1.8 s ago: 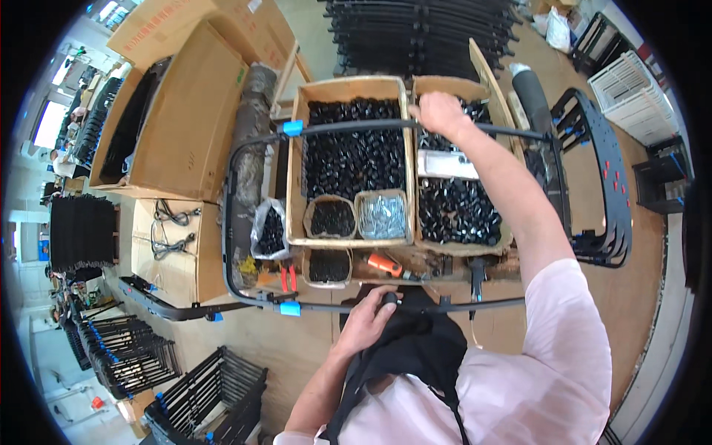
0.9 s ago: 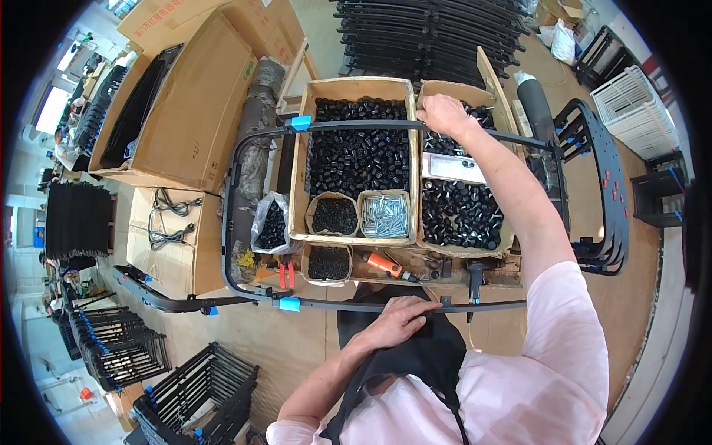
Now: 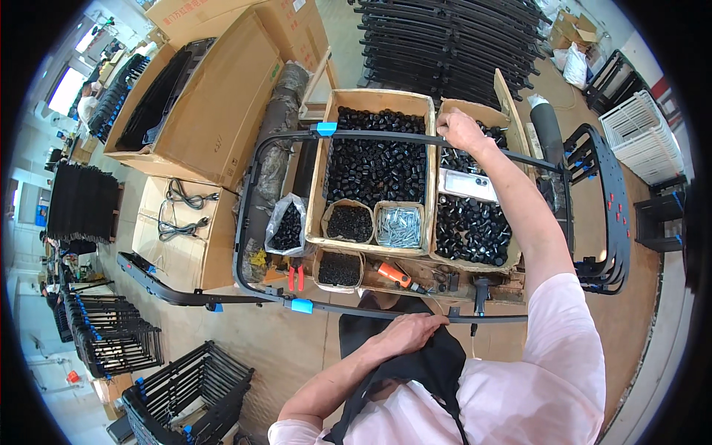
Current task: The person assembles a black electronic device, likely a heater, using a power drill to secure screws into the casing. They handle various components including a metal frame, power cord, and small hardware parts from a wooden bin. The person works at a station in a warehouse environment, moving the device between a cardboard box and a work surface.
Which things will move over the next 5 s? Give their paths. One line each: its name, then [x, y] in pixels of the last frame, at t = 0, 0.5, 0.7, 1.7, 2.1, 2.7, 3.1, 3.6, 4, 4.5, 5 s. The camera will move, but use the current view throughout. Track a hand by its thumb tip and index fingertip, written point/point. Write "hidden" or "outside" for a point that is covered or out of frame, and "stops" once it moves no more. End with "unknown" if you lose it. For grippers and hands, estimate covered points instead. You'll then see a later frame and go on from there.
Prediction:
left hand: [434, 331]/[442, 323] [437, 330]/[440, 315] [433, 329]/[441, 318] [441, 325]/[447, 321] [441, 329]/[451, 307] [439, 332]/[447, 310] [440, 335]/[450, 305] [438, 332]/[449, 314] [440, 332]/[445, 312] [442, 335]/[445, 300] [441, 333]/[443, 309]
right hand: [443, 130]/[445, 126] [440, 126]/[450, 125] [444, 128]/[453, 126] [450, 138]/[459, 129] [446, 128]/[457, 115] [461, 142]/[467, 133] [469, 133]/[470, 130] [461, 130]/[463, 128] stops

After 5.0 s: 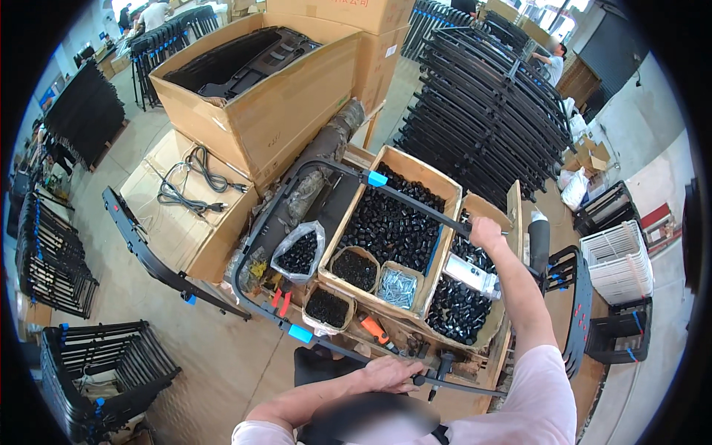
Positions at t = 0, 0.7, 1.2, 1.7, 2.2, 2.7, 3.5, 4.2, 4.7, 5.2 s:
black metal tube frame with blue tape: [433, 214] [437, 209] [428, 213] [457, 219] [461, 225] [448, 220] [451, 220] [453, 221] [452, 222] [446, 217]
black power cord: [186, 201] [186, 201] [186, 201] [176, 178] [149, 134] [326, 313] [324, 314] [323, 331] [318, 323] [342, 319]
left hand: [416, 390]/[422, 370] [417, 383]/[429, 367] [192, 201]/[182, 210] [180, 175]/[185, 177] [150, 162]/[155, 153] [310, 327]/[305, 325] [310, 329]/[309, 324] [308, 344]/[310, 335] [301, 338]/[305, 329] [318, 335]/[313, 338]
right hand: [476, 228]/[478, 225] [460, 230]/[473, 220] [417, 384]/[422, 365] [419, 386]/[434, 380] [431, 386]/[435, 382] [432, 385]/[435, 384] [430, 388]/[430, 386] [429, 388]/[431, 383] [414, 381]/[429, 378] [390, 290]/[373, 286]

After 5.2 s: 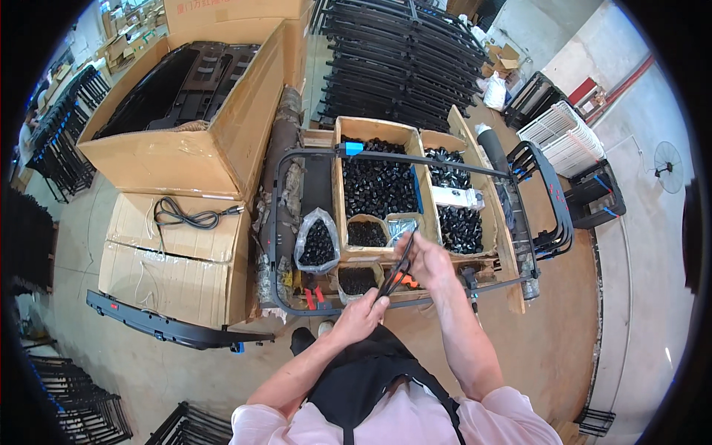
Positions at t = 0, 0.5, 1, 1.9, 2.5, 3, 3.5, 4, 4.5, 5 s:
black power cord: [394, 276] [409, 278] [457, 294] [448, 366] [379, 360] [355, 352] [332, 350] [333, 344] [327, 344] [324, 343]
left hand: [385, 300]/[378, 306] [402, 288]/[401, 306] [436, 313]/[424, 329] [398, 339]/[399, 316] [350, 336]/[349, 323] [334, 337]/[337, 328] [310, 324]/[321, 322] [308, 319]/[321, 316] [313, 318]/[323, 318] [311, 317]/[316, 321]
right hand: [419, 232]/[403, 236] [469, 185]/[463, 186] [507, 196]/[501, 197] [442, 364]/[434, 363] [388, 358]/[385, 352] [366, 351]/[364, 348] [341, 349]/[345, 348] [341, 347]/[345, 346] [338, 347]/[340, 348] [331, 347]/[333, 349]

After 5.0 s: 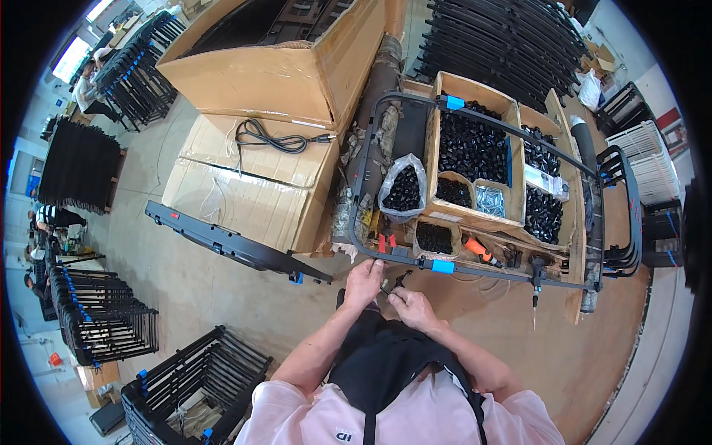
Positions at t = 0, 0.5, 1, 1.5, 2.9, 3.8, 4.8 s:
black power cord: [387, 291] [392, 292] [379, 273] [383, 285] [379, 234] stops
left hand: [380, 263]/[383, 269] [386, 263]/[391, 270] [363, 284]/[363, 275] [376, 299]/[379, 300] [377, 270]/[377, 275] [378, 263]/[383, 265] [380, 263]/[386, 265]
right hand: [392, 298]/[392, 302] [394, 298]/[394, 301] [388, 280]/[381, 283] [390, 278]/[392, 280] [376, 206]/[383, 216] [369, 198]/[376, 202] [406, 199]/[401, 194]

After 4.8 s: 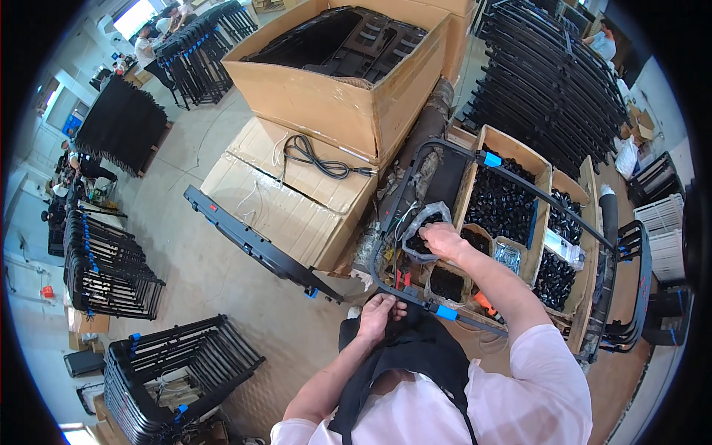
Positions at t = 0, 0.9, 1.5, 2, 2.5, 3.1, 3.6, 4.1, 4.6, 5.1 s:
black power cord: [395, 273] [399, 282] [399, 279] [399, 277] [409, 265] [413, 257] [409, 268] [413, 268] [405, 298] [393, 301]
small black plastic cord clip: [424, 231] [416, 329] [392, 300] [391, 300] hidden hidden [383, 301] [382, 299] [382, 306] [377, 307]
left hand: [391, 297]/[396, 300] [391, 300]/[392, 304] [389, 296]/[387, 297] [389, 296]/[392, 301] [386, 306]/[388, 313] [386, 302]/[387, 302] [383, 304]/[386, 309] [384, 304]/[382, 311] [377, 307]/[378, 311] [377, 307]/[379, 312]
right hand: [428, 243]/[425, 236] [422, 324]/[420, 328] [396, 299]/[393, 301] [395, 300]/[389, 303] [382, 306]/[384, 300] [393, 302]/[394, 297] [389, 304]/[385, 297] [389, 305]/[385, 297] [387, 325]/[393, 316] [393, 296]/[404, 293]

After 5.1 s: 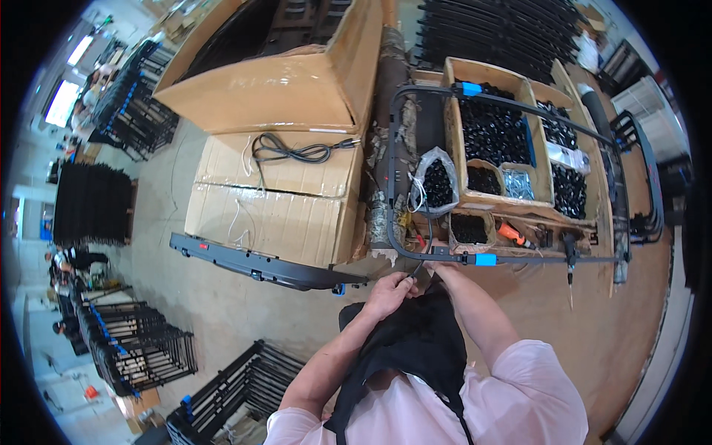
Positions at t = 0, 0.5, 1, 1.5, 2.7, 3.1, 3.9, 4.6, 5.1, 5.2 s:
black power cord: [421, 265] [433, 270] [445, 274] [455, 275] [428, 310] [425, 305] [465, 257] stops
red-handled pliers: [422, 244] [432, 300] [429, 299] [439, 302] [427, 296] [429, 296] [431, 244] [422, 238] stops
left hand: [410, 279]/[414, 283] [416, 279]/[422, 280] [411, 277]/[414, 278] [413, 270]/[417, 275] [429, 226]/[416, 228] [428, 225]/[416, 228] [427, 230]/[416, 229] [286, 33]/[278, 37] [313, 59]/[310, 55] [305, 51]/[295, 49]
right hand: [419, 260]/[429, 253] [436, 320]/[446, 293] [435, 318]/[441, 286] [438, 320]/[444, 282] [409, 307]/[426, 275] [416, 312]/[424, 273] [417, 256]/[417, 253] [459, 270]/[457, 271] [501, 283]/[502, 277] [499, 279]/[501, 271]

